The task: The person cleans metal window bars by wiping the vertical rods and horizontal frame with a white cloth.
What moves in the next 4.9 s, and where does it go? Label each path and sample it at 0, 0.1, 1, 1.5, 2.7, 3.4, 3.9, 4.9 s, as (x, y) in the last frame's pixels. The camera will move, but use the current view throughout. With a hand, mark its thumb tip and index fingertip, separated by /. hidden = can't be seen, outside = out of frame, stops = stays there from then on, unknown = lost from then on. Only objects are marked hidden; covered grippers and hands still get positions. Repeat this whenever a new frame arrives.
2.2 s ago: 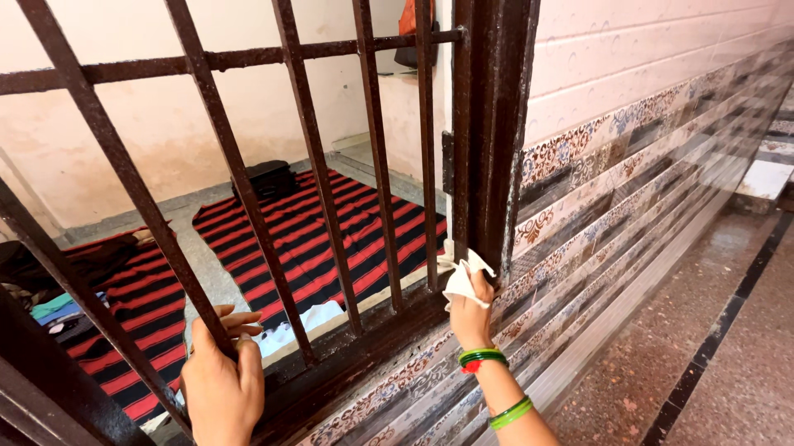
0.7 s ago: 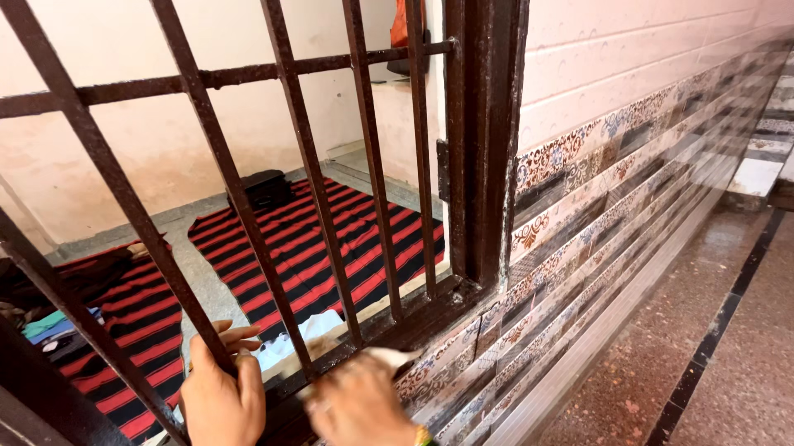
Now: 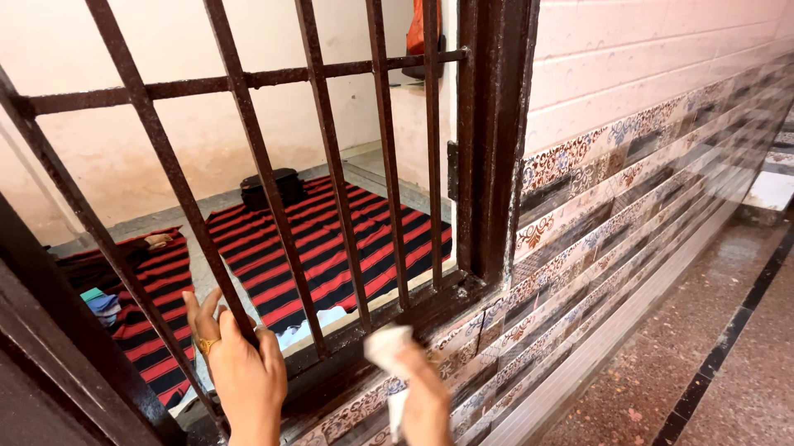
white cloth: (390, 354) (430, 349) (384, 178) (390, 264) (350, 133) (330, 279) (335, 305) (407, 134)
right hand: (402, 375)/(387, 358) (439, 360)/(436, 332) (397, 155)/(392, 147) (402, 245)/(401, 246) (333, 164)/(343, 152) (356, 246)/(345, 251) (360, 290)/(357, 288) (421, 133)/(438, 97)

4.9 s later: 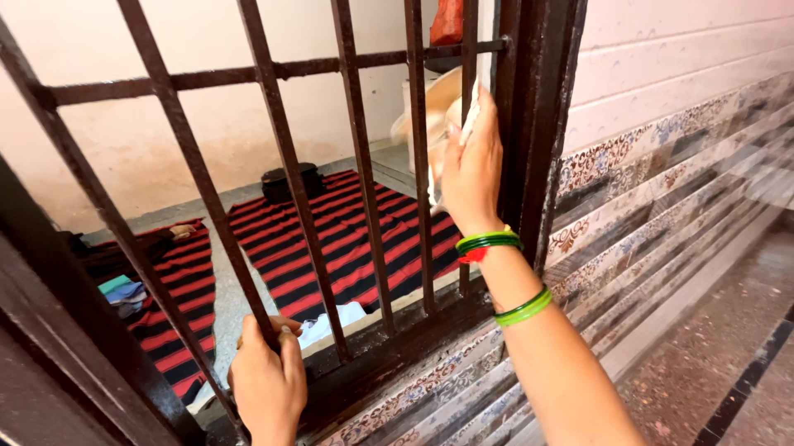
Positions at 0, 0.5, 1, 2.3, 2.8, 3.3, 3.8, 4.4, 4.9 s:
white cloth: (439, 128) (445, 245) (460, 299) (472, 271) (515, 362) (459, 314) hidden hidden hidden
left hand: (283, 329)/(283, 325) (284, 326)/(282, 324) (279, 325)/(278, 323) (282, 328)/(283, 324) (284, 326)/(281, 324) (283, 327)/(280, 325) (284, 327)/(281, 325) (293, 330)/(292, 326) (301, 328)/(301, 307)
right hand: (454, 127)/(474, 88) (456, 235)/(461, 224) (485, 300)/(475, 269) (475, 297)/(467, 277) (528, 358)/(522, 340) (454, 340)/(461, 306) (322, 422)/(342, 384) (424, 331)/(440, 314) (312, 420)/(334, 386)

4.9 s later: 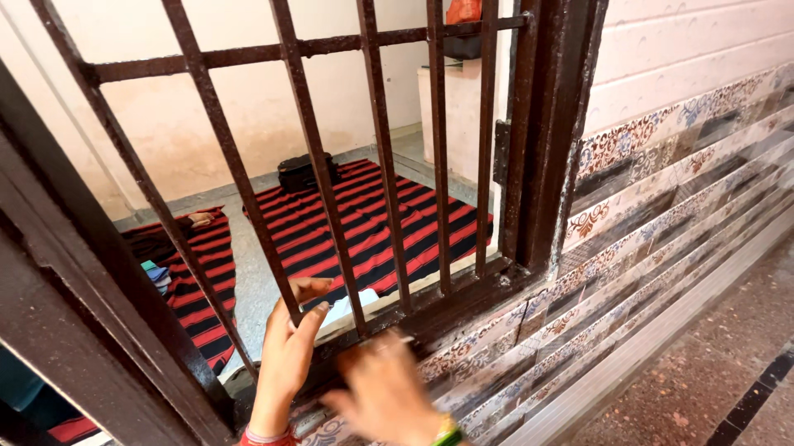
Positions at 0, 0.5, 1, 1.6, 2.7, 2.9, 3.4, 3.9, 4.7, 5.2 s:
white cloth: hidden hidden hidden hidden hidden hidden (387, 342) (517, 351) (524, 289) (531, 285)
left hand: (323, 307)/(323, 287) (313, 317)/(321, 286) stops
right hand: (332, 396)/(353, 365) (351, 382)/(361, 349) (453, 297)/(468, 309) (293, 419)/(296, 401) (374, 357)/(391, 336) (306, 396)/(312, 378) (417, 349)/(398, 331) (527, 354)/(522, 339) (519, 318)/(519, 275) (523, 312)/(518, 275)

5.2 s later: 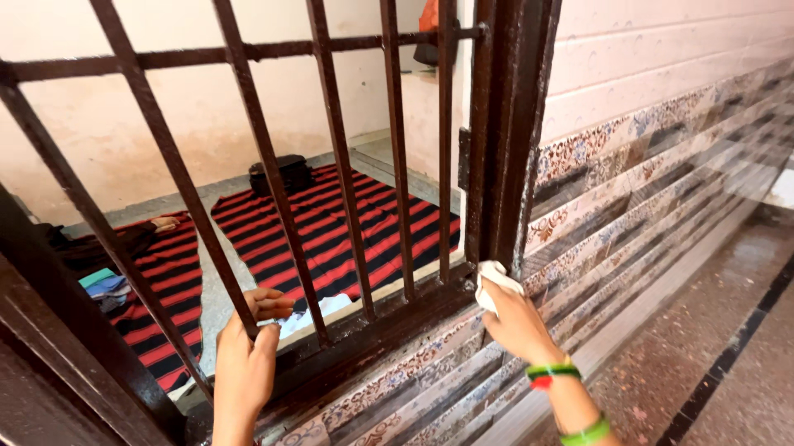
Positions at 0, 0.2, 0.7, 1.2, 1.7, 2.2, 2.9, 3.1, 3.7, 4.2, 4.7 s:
white cloth: (494, 284) (492, 273) (495, 281) (486, 281) (504, 284) (497, 279) (500, 276) (503, 266) (498, 245) (482, 90) (475, 216)
right hand: (486, 311)/(482, 275) (481, 302)/(479, 278) (486, 308)/(482, 281) (483, 303)/(480, 275) (483, 323)/(490, 287) (481, 326)/(492, 279) (479, 308)/(486, 286) (482, 293)/(483, 285) (483, 257)/(487, 259) (465, 98)/(491, 81) (466, 220)/(483, 212)

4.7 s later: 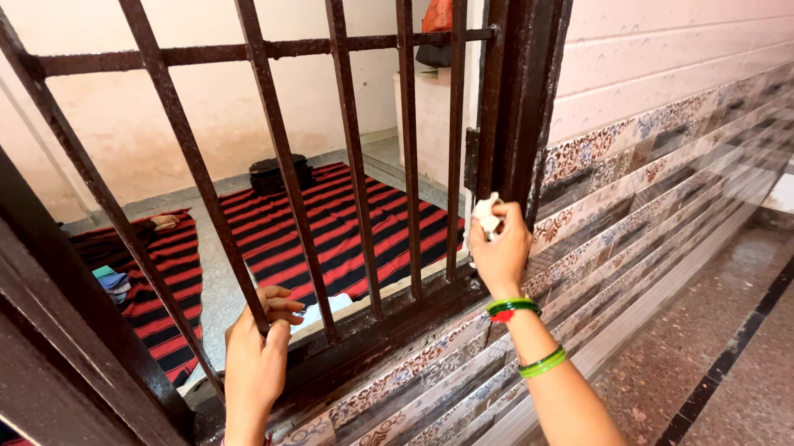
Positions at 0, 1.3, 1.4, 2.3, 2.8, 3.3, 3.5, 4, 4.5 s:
white cloth: (485, 217) (451, 191) (452, 212) (408, 116) (404, 186) (411, 279) (417, 283) (345, 137) (365, 264)
right hand: (476, 221)/(493, 213) (447, 191)/(458, 183) (449, 212)/(459, 204) (398, 120)/(411, 94) (397, 183)/(407, 178) (403, 279)/(414, 274) (409, 293)/(417, 282) (336, 152)/(347, 131) (355, 269)/(365, 260)

